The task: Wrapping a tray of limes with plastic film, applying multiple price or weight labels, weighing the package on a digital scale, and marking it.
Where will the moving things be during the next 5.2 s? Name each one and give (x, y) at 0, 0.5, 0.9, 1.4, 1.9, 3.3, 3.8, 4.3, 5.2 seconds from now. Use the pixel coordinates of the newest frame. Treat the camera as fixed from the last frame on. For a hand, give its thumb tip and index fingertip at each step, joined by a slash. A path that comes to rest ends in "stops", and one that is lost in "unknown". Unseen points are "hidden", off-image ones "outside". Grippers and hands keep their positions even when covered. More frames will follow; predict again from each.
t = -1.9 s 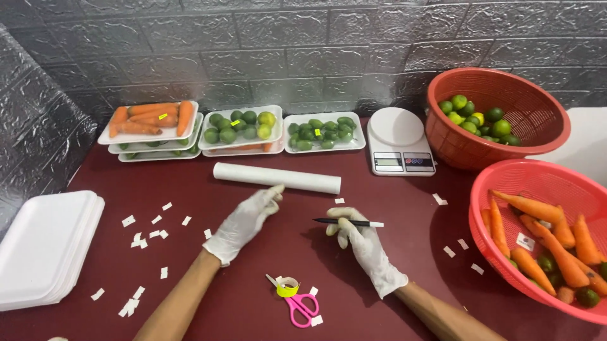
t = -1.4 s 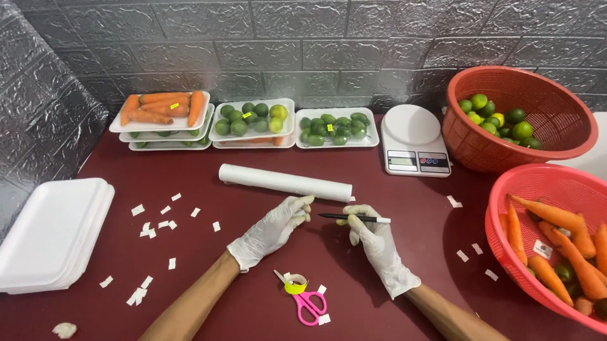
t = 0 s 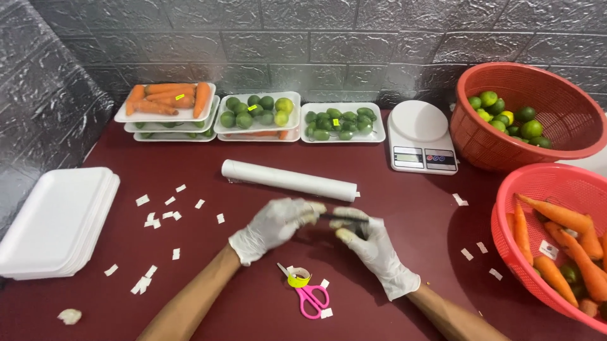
black pen with white ends: (337, 218) (200, 152) (207, 156) stops
empty white foam tray: (57, 219) (57, 219) (57, 219) (51, 219) (42, 219) (328, 227) (317, 231) (332, 219) (336, 215)
roll of plastic film: (289, 181) (289, 181) (289, 181) (289, 181) (289, 181) (289, 181) (293, 179) (274, 171) (230, 165)
left hand: (312, 213)/(320, 203) (185, 162)/(183, 161) (158, 168)/(149, 160) (111, 179)/(88, 177) (110, 184)/(105, 176) (292, 203)/(295, 178) (284, 194)/(287, 181) (247, 182)/(243, 162) (290, 207)/(294, 188)
right hand: (335, 231)/(337, 214) (341, 224)/(340, 213) (346, 224)/(343, 217) (348, 224)/(344, 219) (349, 221)/(346, 219) (372, 213)/(375, 181) (364, 207)/(366, 192) (377, 213)/(376, 191) (371, 217)/(365, 196)

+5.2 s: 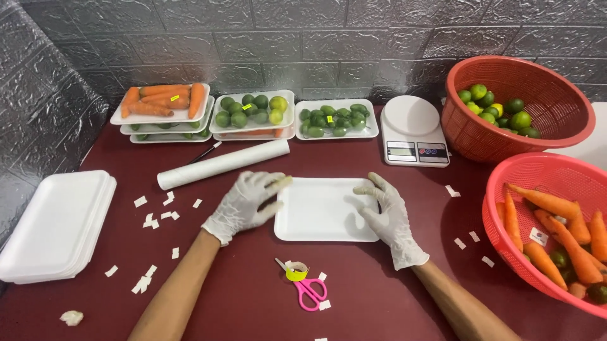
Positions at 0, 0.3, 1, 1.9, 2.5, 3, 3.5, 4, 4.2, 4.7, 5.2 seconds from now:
empty white foam tray: (327, 209) (328, 211) (326, 210) (328, 209) (328, 209) (323, 205) (321, 205) (309, 190) (299, 167) (291, 152) (292, 146)
white digital scale: (414, 132) (414, 132) (414, 132) (414, 132) (414, 132) (413, 132) (411, 131) (412, 144) (410, 158) (342, 204) (342, 202)
left hand: (282, 203)/(286, 185) (294, 219)/(296, 211) (288, 202)/(284, 203) (283, 189)/(267, 202) (283, 195)/(272, 206) (279, 191)/(270, 203) (278, 190)/(270, 200) (260, 177)/(263, 185) (250, 173)/(256, 181) (247, 162)/(255, 170) (244, 164)/(252, 173)
right hand: (362, 211)/(356, 191) (357, 215)/(349, 202) (357, 213)/(351, 200) (359, 205)/(357, 191) (365, 192)/(374, 176) (388, 164)/(417, 142) (374, 158)/(426, 134) (377, 174)/(430, 152) (379, 192)/(428, 167) (340, 250)/(359, 212) (352, 230)/(368, 195)

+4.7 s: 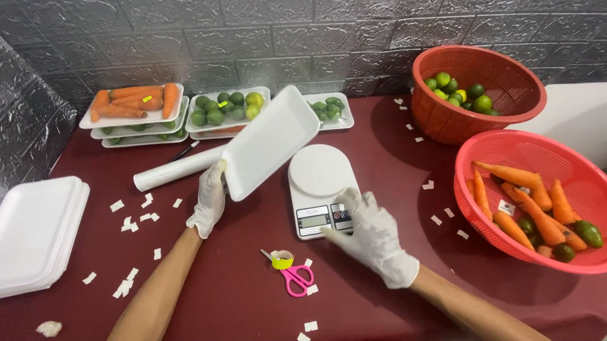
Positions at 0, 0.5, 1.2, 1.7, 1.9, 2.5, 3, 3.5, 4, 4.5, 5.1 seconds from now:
empty white foam tray: (270, 143) (272, 139) (285, 149) (300, 158) (305, 160) (313, 158) stops
left hand: (227, 156)/(236, 164) (224, 160)/(233, 169) (230, 159)/(239, 166) (247, 170)/(252, 161) (252, 179)/(253, 155) (264, 196)/(256, 153) (260, 185)/(256, 154) (241, 169)/(242, 184) (247, 172)/(247, 177) (256, 179)/(252, 182) (256, 178)/(253, 182)
right hand: (325, 235)/(341, 197) (335, 215)/(348, 180) (339, 202)/(345, 167) (344, 165)/(348, 145) (345, 170)/(355, 145) (355, 171)/(368, 147) (355, 169)/(371, 148) (368, 164)/(387, 146) (334, 208)/(345, 177) (352, 202)/(343, 205) (343, 215)/(349, 217)

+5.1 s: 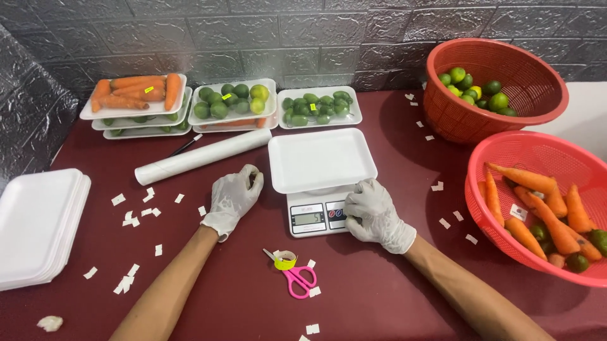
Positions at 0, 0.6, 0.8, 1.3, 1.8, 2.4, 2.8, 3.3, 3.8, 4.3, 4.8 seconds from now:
right hand: (348, 216)/(354, 218) (344, 218)/(354, 219) (353, 214)/(359, 212) (377, 246)/(393, 242) (377, 257)/(388, 249) (372, 178)/(364, 157) (480, 74)/(472, 63) (489, 108)/(469, 103) (494, 119)/(487, 117) (486, 89)/(481, 96) (486, 62)/(467, 58)

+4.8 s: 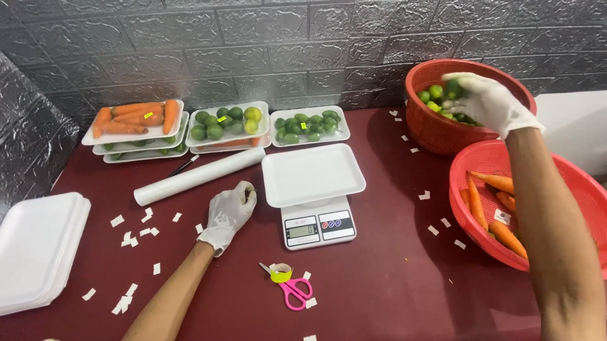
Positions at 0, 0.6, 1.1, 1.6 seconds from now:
dark green lime: (454, 87) (306, 155) (293, 161) (290, 160)
left hand: (250, 194)/(249, 195) (251, 191)/(250, 192) (254, 196)/(247, 164) (263, 204)/(266, 172)
right hand: (457, 82)/(441, 79) (303, 167)/(296, 146) (290, 173)/(284, 154) (287, 170)/(279, 153)

